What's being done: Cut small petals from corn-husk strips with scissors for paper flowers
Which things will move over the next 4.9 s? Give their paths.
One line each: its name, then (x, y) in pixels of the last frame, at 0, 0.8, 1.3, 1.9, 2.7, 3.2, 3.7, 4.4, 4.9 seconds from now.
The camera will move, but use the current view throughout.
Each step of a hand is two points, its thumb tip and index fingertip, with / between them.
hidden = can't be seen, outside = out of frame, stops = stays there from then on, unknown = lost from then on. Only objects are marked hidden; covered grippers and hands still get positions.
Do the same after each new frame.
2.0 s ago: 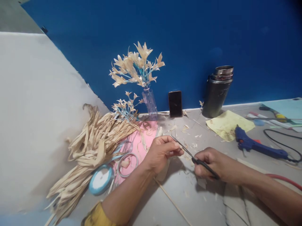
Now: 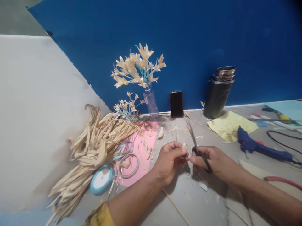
black-handled scissors: (195, 146) (210, 138) (210, 137) (210, 135) (217, 124) (213, 126) (210, 128) (208, 130) (207, 130)
small corn-husk petal piece: (184, 148) (194, 156) (193, 156) (192, 153) (185, 124) stops
left hand: (189, 151)/(183, 151) (201, 162)/(192, 160) (197, 158)/(193, 158) (197, 156)/(193, 155) (182, 120)/(182, 120) (183, 131)/(184, 131) (183, 131)/(184, 131) (184, 127)/(185, 129) (188, 130)/(186, 131)
right hand: (187, 159)/(196, 164) (195, 152)/(198, 151) (196, 151)/(198, 150) (194, 145)/(198, 149) (205, 131)/(207, 136) (202, 133)/(205, 138) (200, 137)/(204, 140) (199, 137)/(203, 141) (199, 139)/(203, 143)

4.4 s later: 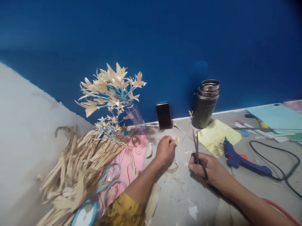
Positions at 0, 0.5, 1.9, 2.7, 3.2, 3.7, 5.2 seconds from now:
black-handled scissors: (197, 154) (196, 154) (195, 157) (191, 159) (191, 161) (203, 150) (201, 161)
short corn-husk strip: (149, 150) (149, 150) (149, 150) hidden hidden (186, 163) (189, 180)
left hand: (173, 143)/(174, 146) (177, 145)/(176, 146) (170, 139)/(172, 141) (159, 146)/(159, 146) (158, 147)/(158, 148) (184, 169)/(182, 166) (196, 193)/(190, 193)
right hand: (188, 164)/(192, 167) (188, 166)/(192, 168) (187, 170)/(191, 170) (187, 173)/(190, 173) (186, 176)/(191, 175) (190, 162)/(192, 158) (191, 180)/(191, 174)

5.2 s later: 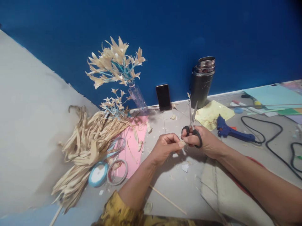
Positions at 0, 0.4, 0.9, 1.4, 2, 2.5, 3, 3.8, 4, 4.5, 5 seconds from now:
black-handled scissors: (192, 125) (192, 125) (188, 126) (185, 132) (175, 143) (176, 143) (177, 141) (177, 142) (188, 130) (193, 126) (182, 132)
short corn-husk strip: (182, 144) (182, 144) (176, 135) (177, 140) (161, 129) (163, 129) (163, 130) (163, 130) (171, 135) (178, 139) (173, 135)
left hand: (185, 146)/(181, 148) (179, 139)/(179, 145) (177, 137)/(173, 137) (175, 135)/(173, 139) (159, 128)/(156, 132) (163, 130)/(161, 134) (164, 131)/(162, 135) (165, 131)/(162, 133) (172, 136)/(167, 137) (180, 140)/(176, 143) (176, 138)/(172, 141)
right hand: (182, 139)/(183, 137) (184, 139)/(184, 136) (179, 140)/(180, 135) (179, 147)/(181, 142) (171, 157)/(174, 157) (170, 153)/(182, 160) (172, 149)/(177, 159) (171, 149)/(182, 161) (174, 143)/(179, 141) (180, 137)/(182, 133) (176, 138)/(180, 147)

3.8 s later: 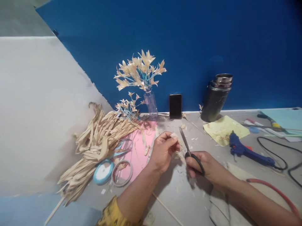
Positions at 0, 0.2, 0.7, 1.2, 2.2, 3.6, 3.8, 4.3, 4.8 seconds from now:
black-handled scissors: (189, 151) (202, 140) (207, 137) (195, 142) (188, 151) (209, 139) (207, 140) (189, 150) (187, 152)
short corn-husk strip: (175, 137) (182, 143) (190, 148) (184, 144) (179, 141) (190, 147) (189, 145) (178, 140) (177, 138)
left hand: (179, 138)/(175, 140) (185, 143)/(179, 144) (193, 150)/(188, 151) (189, 147)/(184, 149) (184, 144)/(179, 146) (196, 152)/(190, 150) (193, 149)/(187, 150) (181, 141)/(177, 143) (181, 140)/(177, 144)
right hand: (183, 157)/(192, 172) (187, 151)/(190, 150) (192, 147)/(194, 143) (189, 147)/(191, 157) (184, 158)/(194, 171) (192, 148)/(196, 146) (189, 151)/(194, 147) (182, 157)/(189, 165) (181, 161)/(192, 172)

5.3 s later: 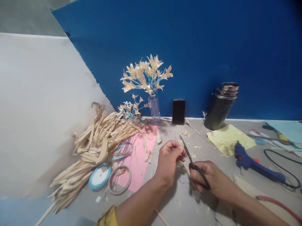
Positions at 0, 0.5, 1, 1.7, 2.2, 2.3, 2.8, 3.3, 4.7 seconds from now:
black-handled scissors: (191, 161) (192, 161) (207, 149) (195, 164) (195, 166) (196, 166) (195, 166) (194, 166) (217, 150)
short corn-husk strip: (181, 145) (181, 145) (191, 159) (182, 149) (182, 148) (182, 148) (182, 148) (180, 149) (199, 162)
left hand: (185, 147)/(181, 151) (183, 147)/(180, 150) (191, 161)/(187, 162) (181, 147)/(178, 150) (181, 146)/(177, 149) (181, 146)/(178, 149) (182, 147)/(177, 149) (181, 147)/(177, 149) (200, 162)/(197, 165)
right hand: (185, 171)/(199, 184) (186, 170)/(200, 185) (195, 162)/(197, 165) (199, 173)/(197, 189) (195, 177)/(203, 192) (195, 178)/(204, 192) (193, 180)/(206, 192) (192, 179)/(209, 189) (198, 162)/(201, 159)

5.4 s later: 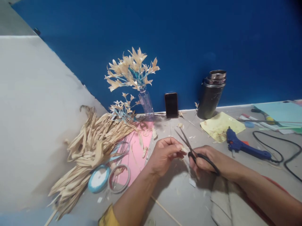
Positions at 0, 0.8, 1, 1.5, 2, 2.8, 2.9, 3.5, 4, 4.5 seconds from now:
black-handled scissors: (192, 151) (192, 156) (198, 140) (208, 135) (203, 138) (193, 142) (197, 141) (206, 136) (204, 138) (186, 152)
short corn-husk strip: (184, 149) (182, 149) (184, 147) (191, 149) (189, 148) (179, 143) (181, 145) (193, 152) (191, 152) (176, 142)
left hand: (183, 146)/(180, 149) (182, 146)/(177, 149) (183, 145)/(179, 147) (193, 151)/(188, 153) (193, 152)/(189, 154) (185, 146)/(179, 142) (186, 147)/(180, 146) (198, 158)/(192, 157) (194, 154)/(189, 156) (179, 141)/(174, 145)
right hand: (189, 162)/(194, 169) (192, 169)/(206, 175) (188, 158)/(191, 154) (192, 146)/(193, 143) (190, 152)/(192, 146) (184, 156)/(188, 156) (185, 153)/(189, 152) (192, 146)/(194, 143) (191, 148)/(192, 147) (180, 164)/(191, 168)

